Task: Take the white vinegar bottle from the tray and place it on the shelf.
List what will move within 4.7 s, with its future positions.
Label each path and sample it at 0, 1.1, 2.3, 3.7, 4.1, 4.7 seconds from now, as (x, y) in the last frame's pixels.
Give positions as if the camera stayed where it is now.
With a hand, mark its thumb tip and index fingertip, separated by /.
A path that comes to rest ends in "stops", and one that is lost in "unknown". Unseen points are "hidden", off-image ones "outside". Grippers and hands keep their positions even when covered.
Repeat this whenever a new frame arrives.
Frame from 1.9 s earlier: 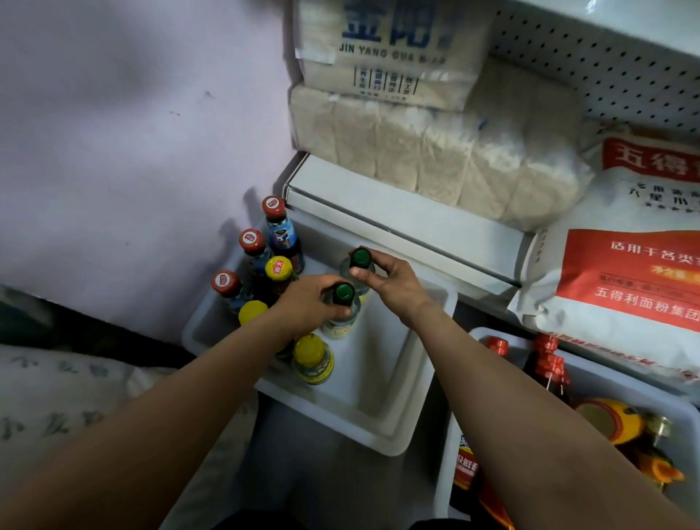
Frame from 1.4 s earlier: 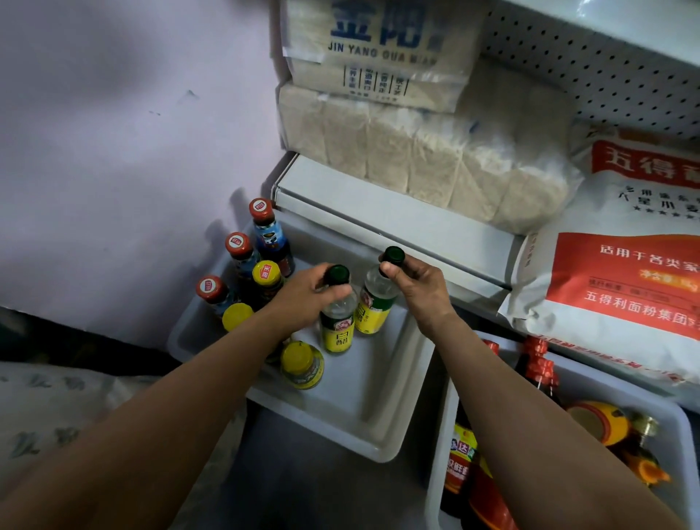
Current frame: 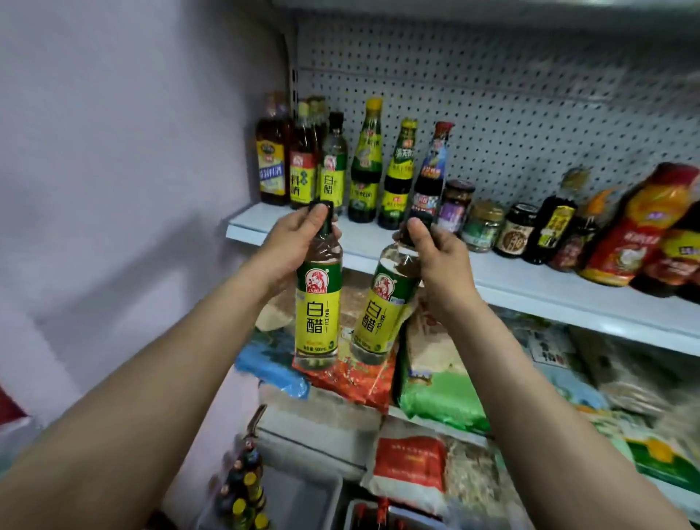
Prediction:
white vinegar bottle with dark green cap: (318, 295) (313, 182) (332, 184) (310, 171) (312, 164) hidden
white vinegar bottle with dark green cap: (387, 297) (373, 193) (375, 190) (330, 189) (322, 183) (326, 175)
left hand: (324, 210)/(336, 222) (327, 122)/(334, 127) (331, 218)/(322, 200) (327, 150)/(329, 135) (327, 147)/(328, 137) (333, 142)/(331, 132)
right hand: (409, 224)/(401, 231) (386, 137)/(385, 142) (384, 154)/(395, 158) (319, 220)/(338, 210) (318, 216)/(338, 209) (321, 203)/(339, 197)

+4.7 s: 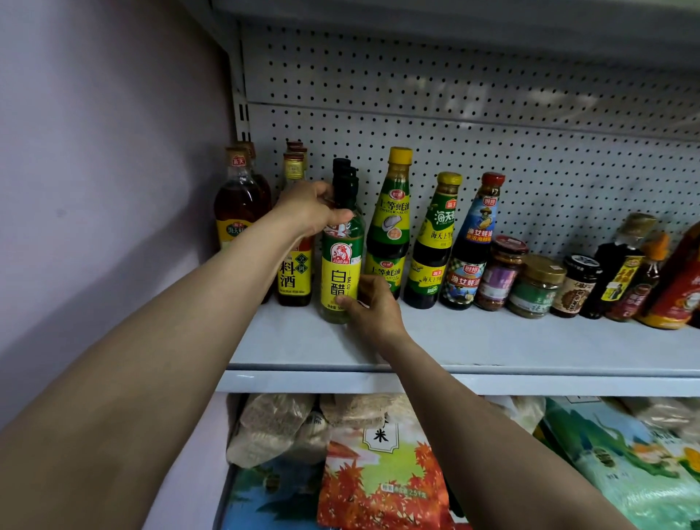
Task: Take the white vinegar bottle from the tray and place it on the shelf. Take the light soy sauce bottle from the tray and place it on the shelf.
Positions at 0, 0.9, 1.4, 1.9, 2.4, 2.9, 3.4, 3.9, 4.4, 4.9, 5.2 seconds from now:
white vinegar bottle with dark green cap: (341, 258) (334, 237) (472, 271) stops
left hand: (355, 216)/(340, 197) (347, 206)/(334, 187) (338, 195)/(321, 183) (349, 386)/(316, 356) outside outside outside outside outside outside outside
right hand: (337, 298)/(356, 281) (335, 288)/(352, 274) (359, 295)/(373, 286) (392, 381)/(397, 341) outside/(388, 529) outside outside outside outside outside outside

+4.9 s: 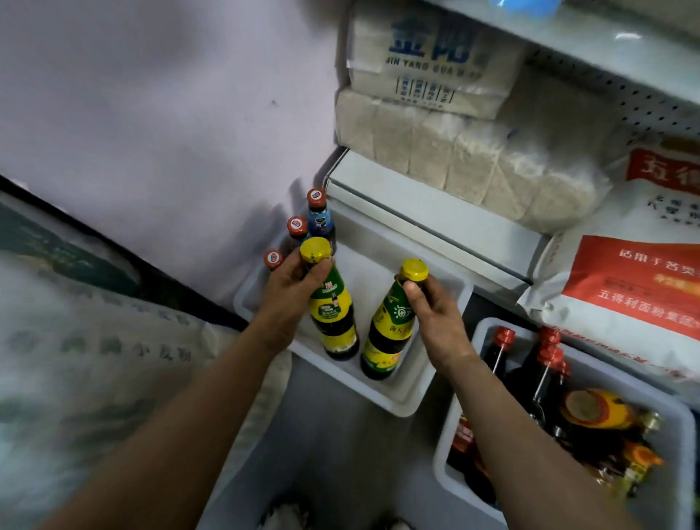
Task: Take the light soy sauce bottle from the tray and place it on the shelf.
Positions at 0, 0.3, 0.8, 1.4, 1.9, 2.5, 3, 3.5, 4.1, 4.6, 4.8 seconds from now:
large yellow-capped sauce bottle with green label: (329, 301) (397, 242) hidden hidden hidden hidden hidden hidden hidden hidden hidden
large yellow-capped sauce bottle with green label: (394, 320) (564, 310) hidden hidden hidden hidden hidden hidden hidden hidden hidden
left hand: (333, 266)/(329, 252) (422, 102)/(414, 99) unknown
right hand: (406, 286)/(401, 272) (619, 206)/(580, 187) unknown

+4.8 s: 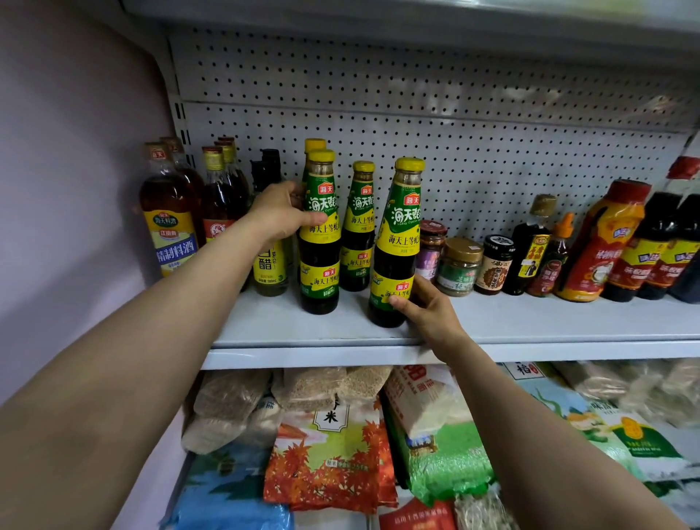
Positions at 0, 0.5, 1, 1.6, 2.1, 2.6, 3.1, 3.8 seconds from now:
large yellow-capped sauce bottle with green label: (319, 234) (316, 234) (322, 233) (304, 250) (297, 244) (290, 242) hidden hidden
large yellow-capped sauce bottle with green label: (397, 244) (395, 244) (393, 243) (329, 254) (324, 251) (314, 245) (305, 244) (305, 240)
left hand: (326, 219)/(310, 193) (329, 217)/(307, 188) (334, 218)/(314, 188) (344, 186)/(345, 152) (331, 192)/(334, 158) (319, 186)/(323, 153) (308, 186)/(313, 153) (315, 200)/(315, 155)
right hand: (391, 302)/(397, 276) (390, 302)/(395, 276) (388, 305)/(394, 279) (327, 314)/(342, 281) (322, 314)/(339, 285) (311, 306)/(332, 276) (303, 304)/(327, 275) (305, 297)/(329, 270)

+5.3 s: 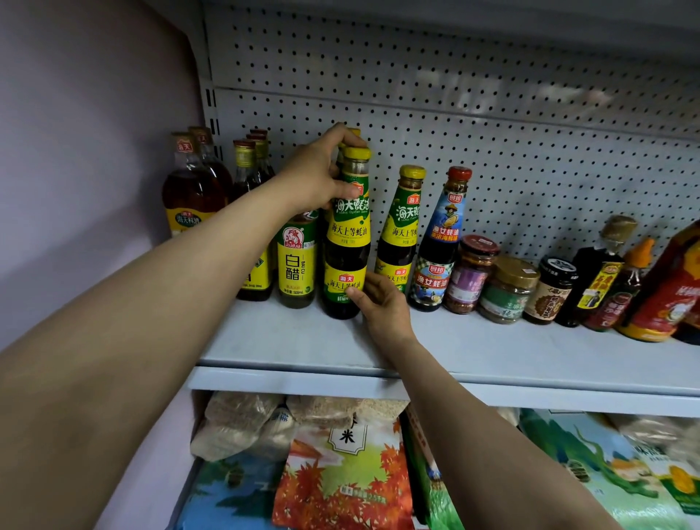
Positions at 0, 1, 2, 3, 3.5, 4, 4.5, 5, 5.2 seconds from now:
left hand: (358, 195)/(363, 151) (355, 197)/(355, 137) outside outside outside outside outside outside outside
right hand: (349, 293)/(357, 278) (355, 295)/(365, 287) outside/(402, 517) outside outside outside outside outside outside

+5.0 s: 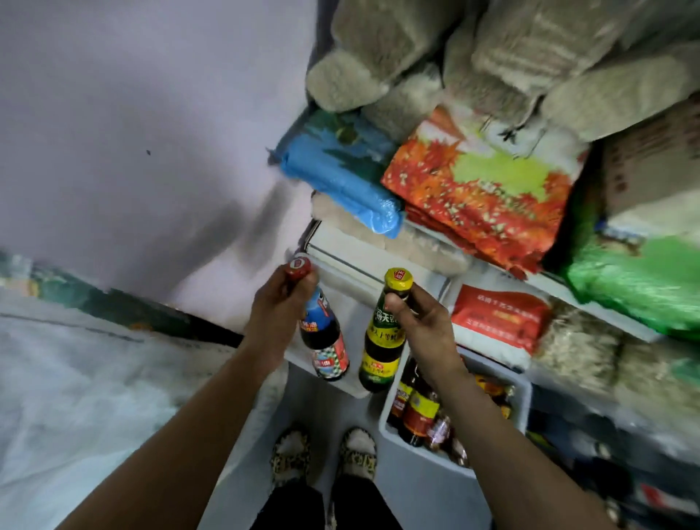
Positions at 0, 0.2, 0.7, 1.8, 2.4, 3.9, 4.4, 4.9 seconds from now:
small yellow-capped sauce bottle with green label: (386, 331) (470, 321) hidden hidden hidden hidden hidden hidden
red-capped sauce bottle with blue label: (319, 322) (354, 282) hidden hidden hidden hidden hidden hidden
left hand: (314, 280)/(318, 271) (364, 193)/(374, 172) unknown
right hand: (389, 300)/(388, 282) (489, 257)/(483, 233) unknown

